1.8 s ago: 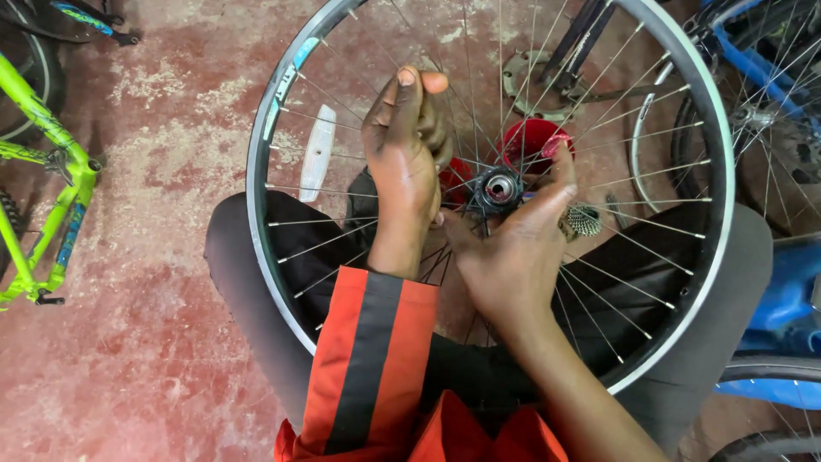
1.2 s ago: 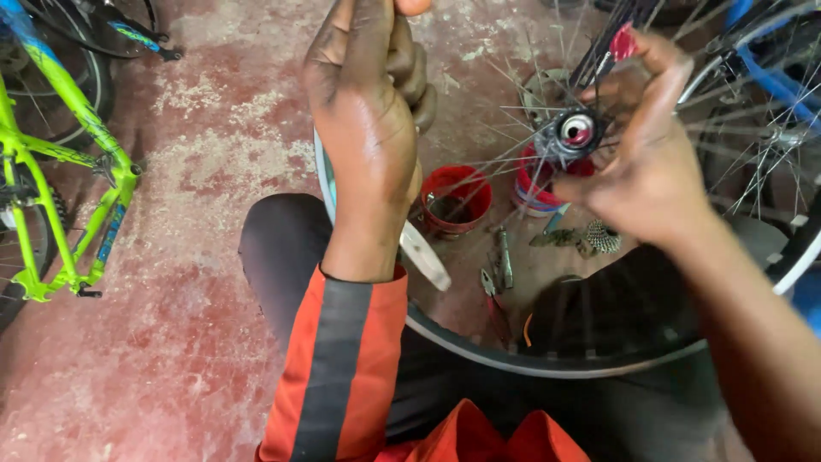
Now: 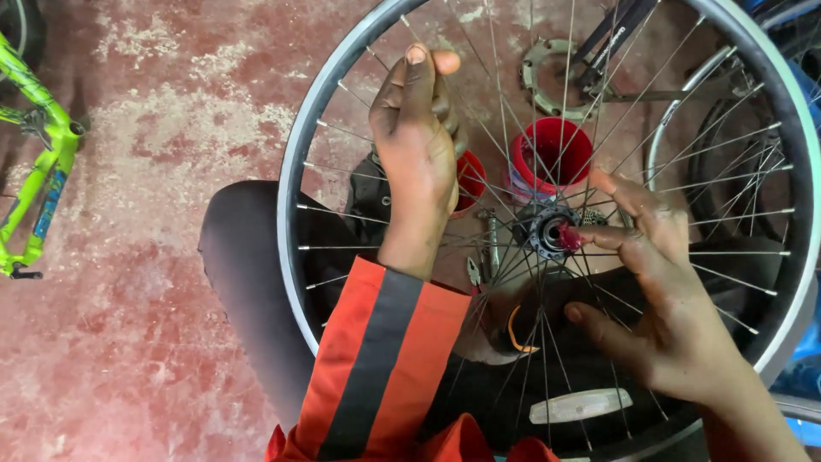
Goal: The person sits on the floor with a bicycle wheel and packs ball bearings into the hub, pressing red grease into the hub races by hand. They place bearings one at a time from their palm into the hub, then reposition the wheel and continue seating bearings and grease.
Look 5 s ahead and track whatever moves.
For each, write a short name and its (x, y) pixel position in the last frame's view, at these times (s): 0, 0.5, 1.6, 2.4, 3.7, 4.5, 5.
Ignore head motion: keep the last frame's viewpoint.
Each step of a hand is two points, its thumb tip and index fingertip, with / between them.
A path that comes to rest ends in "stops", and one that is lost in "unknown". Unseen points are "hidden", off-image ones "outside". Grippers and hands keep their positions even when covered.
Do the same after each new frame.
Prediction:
bicycle wheel with silver rim: (549, 231) (549, 231) (565, 209) (538, 229) (521, 224) stops
left hand: (413, 58)/(453, 67) (408, 57)/(449, 67) (399, 16)/(434, 8) (375, 46)/(419, 52) (361, 66)/(401, 71) stops
right hand: (573, 319)/(568, 245) (555, 317)/(558, 252) (530, 233)/(627, 155) (595, 257)/(529, 156) (575, 276)/(556, 216) (550, 285)/(543, 223) (548, 282)/(542, 232)

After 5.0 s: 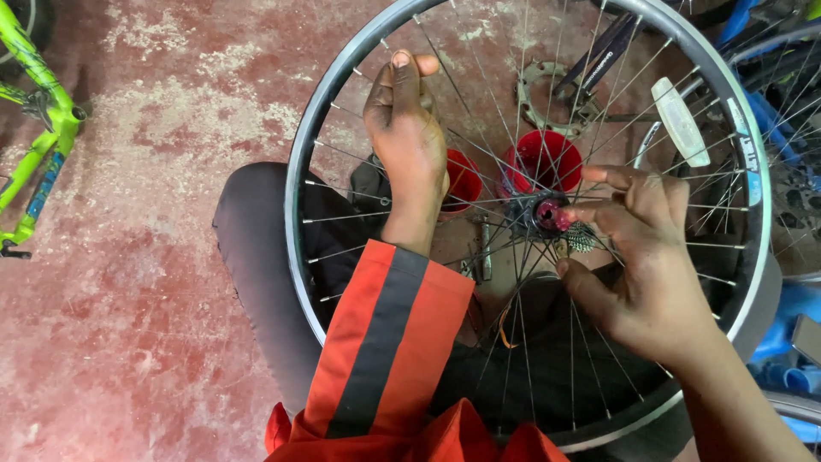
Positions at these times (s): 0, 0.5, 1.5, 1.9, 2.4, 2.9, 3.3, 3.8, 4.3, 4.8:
bicycle wheel with silver rim: (539, 216) (539, 216) (539, 216) (539, 216) (554, 220) (607, 186) (579, 228) (569, 235) (571, 221) (571, 221)
handful of steel ball bearings: hidden hidden hidden hidden hidden hidden hidden hidden (466, 179) (496, 175)
left hand: (401, 60)/(436, 68) (400, 62)/(434, 67) (400, 64)/(436, 69) (403, 62)/(439, 68) (402, 65)/(435, 71) outside (460, 5)/(507, 24) (453, 114)/(483, 105) (444, 127)/(471, 116) (465, 130)/(508, 111)
right hand: (567, 273)/(563, 225) (580, 270)/(571, 218) (543, 288)/(553, 226) (529, 266)/(540, 239) (520, 259)/(630, 189) (581, 239)/(673, 134) (609, 266)/(606, 152) (603, 266)/(632, 152) (588, 304)/(599, 232) (612, 284)/(664, 221)

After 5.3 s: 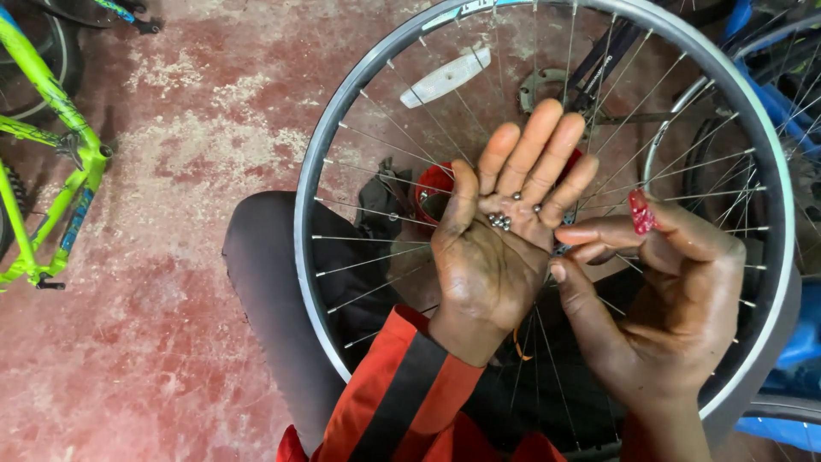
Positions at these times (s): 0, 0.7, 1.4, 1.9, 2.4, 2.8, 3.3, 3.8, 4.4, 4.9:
handful of steel ball bearings: (502, 219) (492, 234) (477, 228) (472, 227) (472, 228) (471, 229) (472, 228) (471, 229) (468, 227) (488, 230)
left hand: (453, 163)/(509, 132) (468, 174)/(525, 134) (438, 174)/(474, 152) (432, 176)/(471, 150) (432, 174)/(474, 152) (432, 177)/(472, 154) (434, 177)/(475, 154) (434, 177)/(476, 154) (430, 176)/(467, 154) (445, 169)/(500, 135)
right hand: (557, 272)/(650, 210) (508, 255)/(529, 177) (567, 239)/(634, 188) (556, 247)/(599, 197) (556, 247)/(599, 201) (574, 255)/(628, 209) (565, 264)/(613, 208) (564, 272)/(624, 218) (545, 305)/(597, 267) (554, 299)/(653, 253)

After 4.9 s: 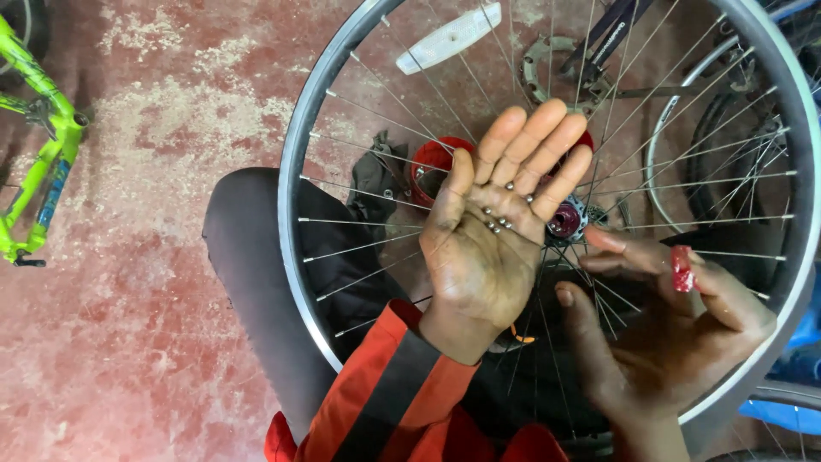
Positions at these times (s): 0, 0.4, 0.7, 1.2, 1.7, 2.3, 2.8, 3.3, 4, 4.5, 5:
left hand: (453, 153)/(517, 115) (459, 158)/(534, 106) (465, 157)/(528, 110) (467, 162)/(526, 120) (473, 162)/(534, 123) (471, 160)/(533, 117) (475, 162)/(533, 123) (473, 160)/(533, 122) (474, 166)/(528, 135) (451, 159)/(499, 133) (452, 157)/(499, 132)
right hand: (568, 295)/(684, 250) (513, 254)/(584, 173) (513, 256)/(511, 170) (514, 243)/(541, 168) (526, 255)/(507, 180) (526, 253)/(517, 192) (527, 251)/(524, 186) (528, 255)/(530, 185) (527, 236)/(579, 171) (584, 225)/(651, 161) (572, 233)/(623, 177)

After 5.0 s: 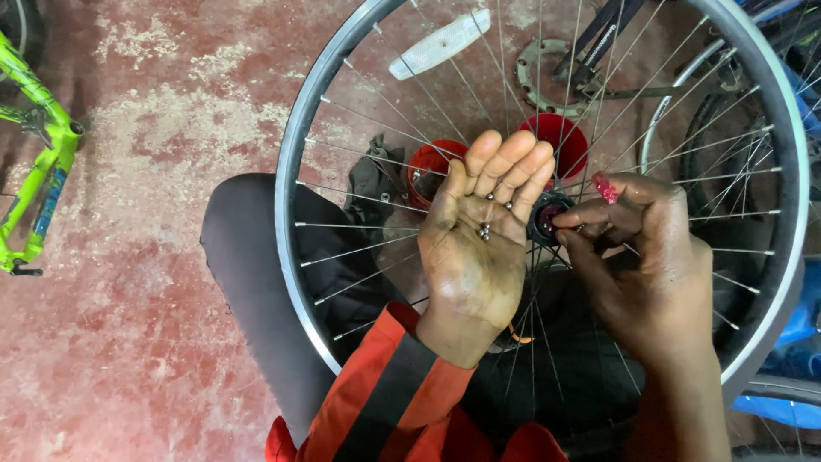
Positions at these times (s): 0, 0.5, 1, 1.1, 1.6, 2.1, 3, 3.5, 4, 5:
handful of steel ball bearings: (486, 228) (484, 228) (484, 228) (485, 230) (510, 237) (496, 235) (497, 234) (477, 223) stops
left hand: (447, 165)/(494, 140) (446, 163)/(493, 140) (444, 166)/(492, 143) (444, 166)/(494, 141) (472, 166)/(545, 132) (474, 174)/(530, 142) (462, 176)/(506, 148) (437, 169)/(480, 140) stops
right hand: (568, 238)/(617, 183) (567, 264)/(594, 204) (560, 269)/(599, 203) (560, 270)/(615, 206) (517, 265)/(544, 190) (511, 258)/(509, 219) (540, 210)/(604, 163) (574, 236)/(623, 197) (570, 237)/(609, 195) (583, 284)/(569, 211)

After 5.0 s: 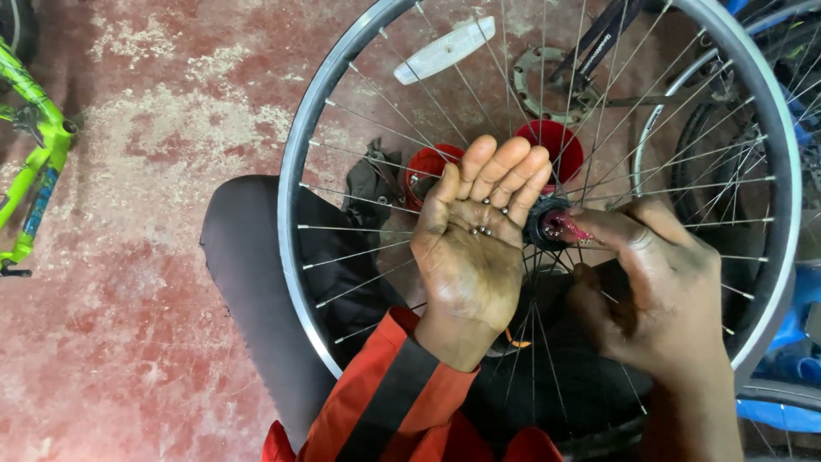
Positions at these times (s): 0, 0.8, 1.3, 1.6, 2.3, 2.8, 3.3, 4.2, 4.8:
bicycle wheel with silver rim: (549, 223) (549, 223) (555, 225) (575, 190) (564, 211) (543, 215) stops
handful of steel ball bearings: (484, 227) (481, 227) (473, 219) (473, 213) (509, 188) (507, 173) (516, 206) (501, 192) (502, 220)
left hand: (446, 170)/(490, 145) (444, 171)/(487, 146) (431, 159)/(476, 133) (427, 142)/(485, 114) (461, 116)/(516, 94) (463, 110)/(514, 89) (461, 145)/(516, 107) (458, 169)/(498, 123) (462, 174)/(498, 130)
right hand: (587, 286)/(575, 214) (573, 282)/(644, 145) (562, 276)/(619, 155) (558, 229)/(678, 144) (540, 248)/(668, 201) (565, 274)/(643, 225) (567, 250)/(674, 155) (507, 244)/(524, 154) (520, 232)/(538, 150)

